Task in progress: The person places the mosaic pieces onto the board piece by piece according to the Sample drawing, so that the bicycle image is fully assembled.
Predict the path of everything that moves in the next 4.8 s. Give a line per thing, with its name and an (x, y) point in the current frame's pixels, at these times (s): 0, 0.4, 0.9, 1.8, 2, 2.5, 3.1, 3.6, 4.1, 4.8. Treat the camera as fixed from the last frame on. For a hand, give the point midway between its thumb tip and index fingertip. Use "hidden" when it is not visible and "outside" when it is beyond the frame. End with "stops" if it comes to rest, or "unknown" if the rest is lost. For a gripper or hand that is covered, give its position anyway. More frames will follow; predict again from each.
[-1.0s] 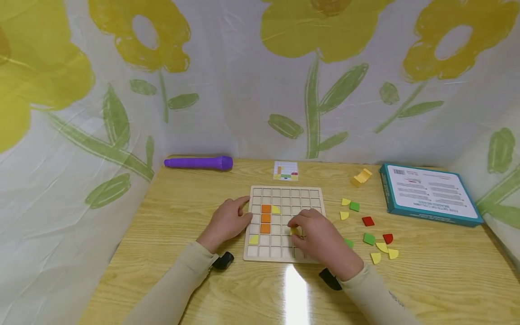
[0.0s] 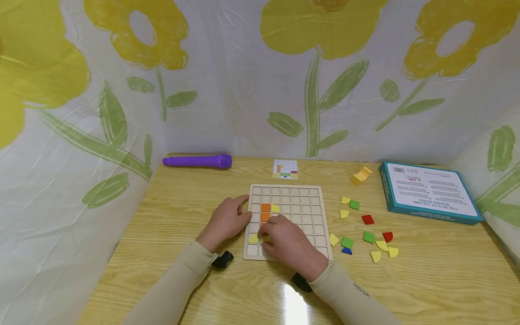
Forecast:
yellow quarter-circle tile: (382, 245) (382, 245) (382, 245) (382, 245) (382, 245) (382, 245) (382, 245) (382, 246) (372, 242) (273, 238)
right hand: (258, 238) (257, 237) (256, 238) (280, 237) (299, 239) (340, 245) (371, 247) (371, 247) (359, 242) (268, 237)

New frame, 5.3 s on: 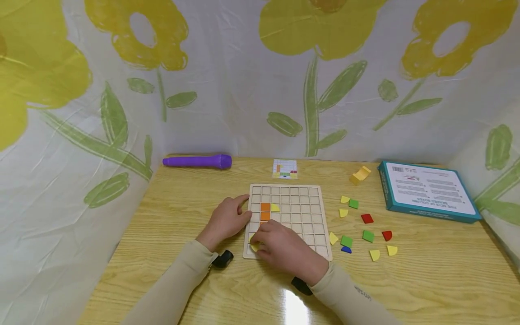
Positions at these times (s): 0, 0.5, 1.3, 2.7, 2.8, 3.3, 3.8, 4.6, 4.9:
yellow quarter-circle tile: (375, 255) (375, 255) (375, 255) (375, 255) (375, 255) (374, 255) (367, 254) (280, 243) (266, 246)
right hand: (250, 246) (249, 249) (248, 247) (354, 255) (358, 257) (364, 256) (357, 255) (274, 242) (261, 245)

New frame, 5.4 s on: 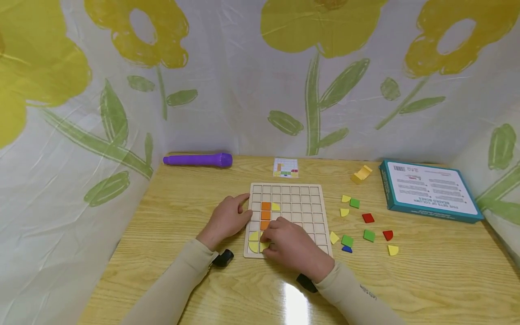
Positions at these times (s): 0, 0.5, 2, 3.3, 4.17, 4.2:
green square tile: (369, 236) (369, 236) (370, 237) (343, 229) (277, 235) (277, 235)
right hand: (259, 246) (258, 246) (354, 237) (335, 227) (271, 235) (271, 235)

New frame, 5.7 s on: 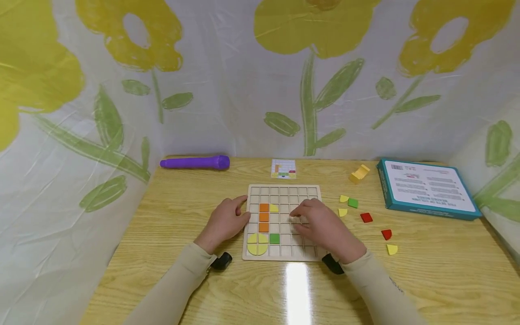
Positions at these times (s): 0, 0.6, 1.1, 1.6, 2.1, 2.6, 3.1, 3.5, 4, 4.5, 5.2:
green square tile: (353, 202) (353, 201) (353, 202) (353, 203) (343, 205) (297, 228) (286, 238) stops
right hand: (287, 220) (341, 201) (343, 203) (344, 203) (334, 204) (291, 228) (280, 237) (279, 238) (279, 237) (311, 233) (336, 238)

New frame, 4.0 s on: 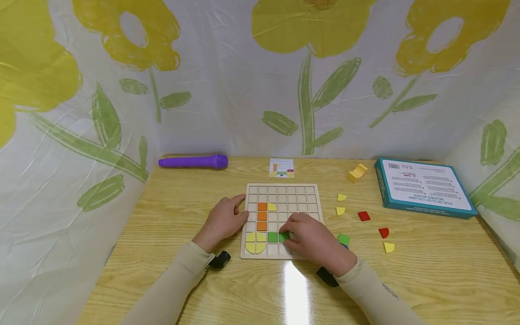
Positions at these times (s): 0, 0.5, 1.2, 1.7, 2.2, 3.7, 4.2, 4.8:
green square tile: (344, 239) (343, 239) (343, 239) (345, 235) (338, 232) (295, 237) stops
right hand: (277, 236) (309, 232) (334, 237) (335, 236) (327, 232) (287, 237) stops

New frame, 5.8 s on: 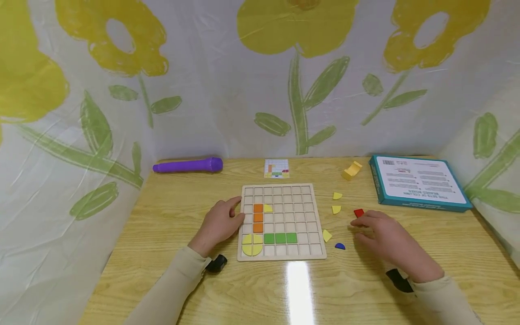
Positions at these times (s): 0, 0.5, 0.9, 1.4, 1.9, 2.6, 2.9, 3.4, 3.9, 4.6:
red quarter-circle tile: (380, 229) (380, 229) (379, 230) (369, 232) (368, 232) (323, 224) (304, 224) stops
right hand: (345, 230) (376, 231) (371, 231) (353, 232) (355, 232) (311, 225) (294, 226) (290, 226) (291, 226) (315, 223)

